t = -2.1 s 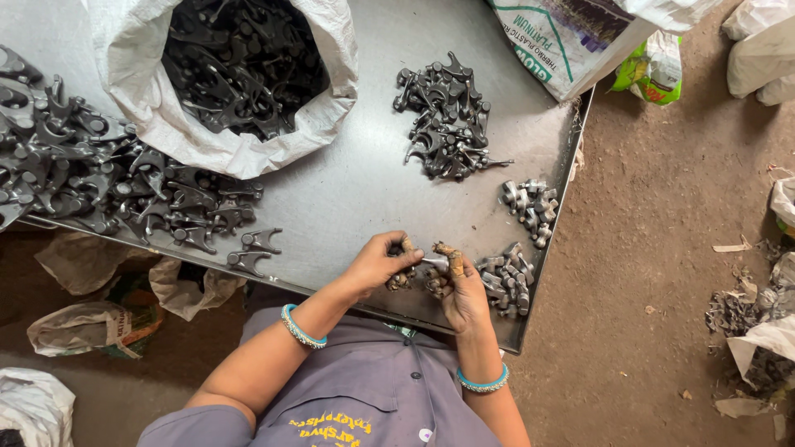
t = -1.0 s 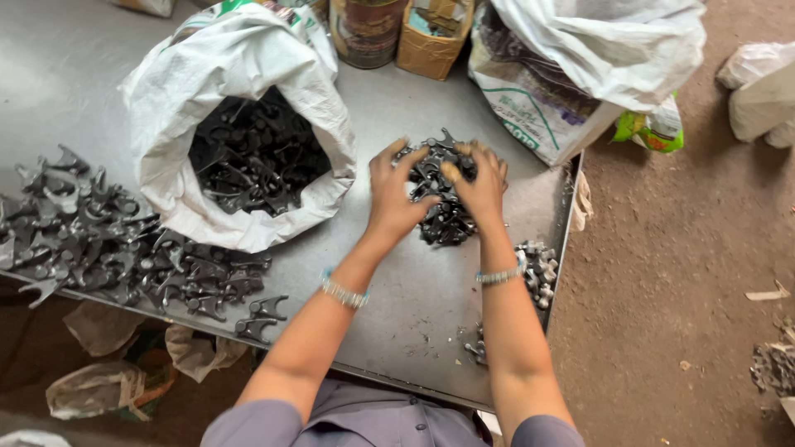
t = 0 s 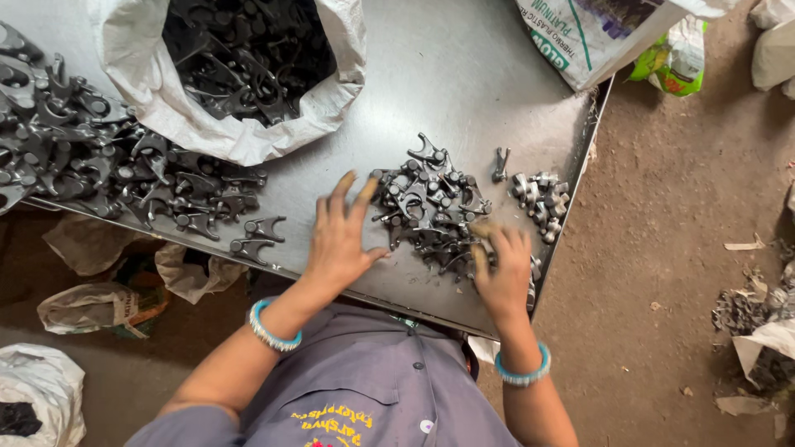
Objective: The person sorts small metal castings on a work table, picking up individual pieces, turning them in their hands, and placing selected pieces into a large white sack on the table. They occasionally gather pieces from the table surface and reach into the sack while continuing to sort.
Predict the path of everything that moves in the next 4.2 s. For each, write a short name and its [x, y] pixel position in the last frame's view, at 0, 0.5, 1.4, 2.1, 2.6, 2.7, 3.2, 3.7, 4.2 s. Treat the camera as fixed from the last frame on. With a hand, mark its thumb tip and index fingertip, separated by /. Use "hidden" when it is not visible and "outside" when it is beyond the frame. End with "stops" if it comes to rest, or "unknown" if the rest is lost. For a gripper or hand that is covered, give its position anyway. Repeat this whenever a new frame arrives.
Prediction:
pile of dark forked metal castings: [430, 209] [435, 201] [428, 183] stops
forked metal casting: hidden hidden [426, 249] [412, 246] [363, 198] [366, 200] [369, 224] [385, 260] [400, 257]
forked metal casting: hidden hidden hidden hidden [464, 251] [459, 253] [459, 254] [400, 256] hidden
forked metal casting: hidden hidden hidden hidden hidden [467, 231] [467, 231] [469, 232] [446, 259]
left hand: [390, 260]/[376, 181] [404, 224]/[381, 146] [415, 253]/[418, 231] [410, 237]/[407, 233] [342, 175]/[350, 182] [345, 176]/[354, 184] [369, 188]/[381, 202] [395, 215]/[411, 246] [428, 274]/[421, 260]
right hand: [469, 248]/[472, 227] [436, 256]/[459, 238] [439, 266]/[450, 244] [453, 258]/[459, 247] [452, 255]/[468, 242] [458, 260]/[476, 247] [479, 255]/[467, 253] [456, 241]/[482, 222] [462, 273]/[479, 248]

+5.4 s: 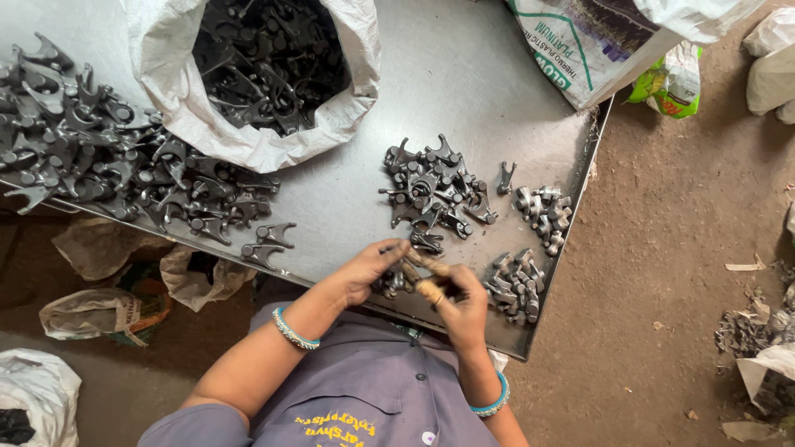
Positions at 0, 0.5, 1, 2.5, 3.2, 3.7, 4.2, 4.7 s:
forked metal casting: [393, 279] [269, 57] hidden hidden hidden hidden hidden hidden
forked metal casting: [427, 241] [432, 249] [464, 262] [408, 267] [374, 236] [385, 246] [397, 259] [398, 262]
forked metal casting: hidden hidden [431, 263] [442, 266] [438, 257] [444, 263] [444, 264] [449, 272]
left hand: [406, 239]/[416, 252] [241, 61]/[260, 38] [338, 159]/[295, 113] [427, 250]/[423, 257] [370, 201]/[383, 216] [389, 215]/[394, 225] [401, 223]/[415, 239] [406, 230]/[416, 242]
right hand: [422, 285]/[433, 268] [429, 260]/[442, 245] [459, 276]/[463, 253] [460, 277]/[452, 263] [436, 272]/[453, 251] [471, 268]/[454, 256] [469, 270]/[456, 258] [474, 266]/[456, 266]

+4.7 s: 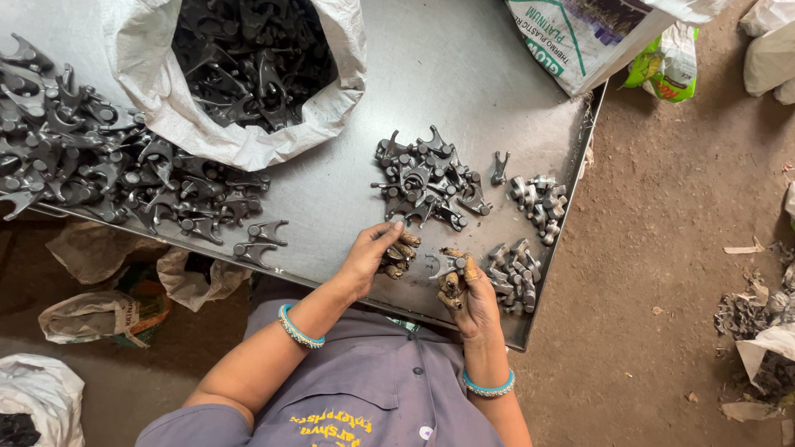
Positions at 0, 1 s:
forked metal casting: [394, 256] [400, 274]
left hand: [401, 223]/[412, 236] [417, 241]/[420, 256]

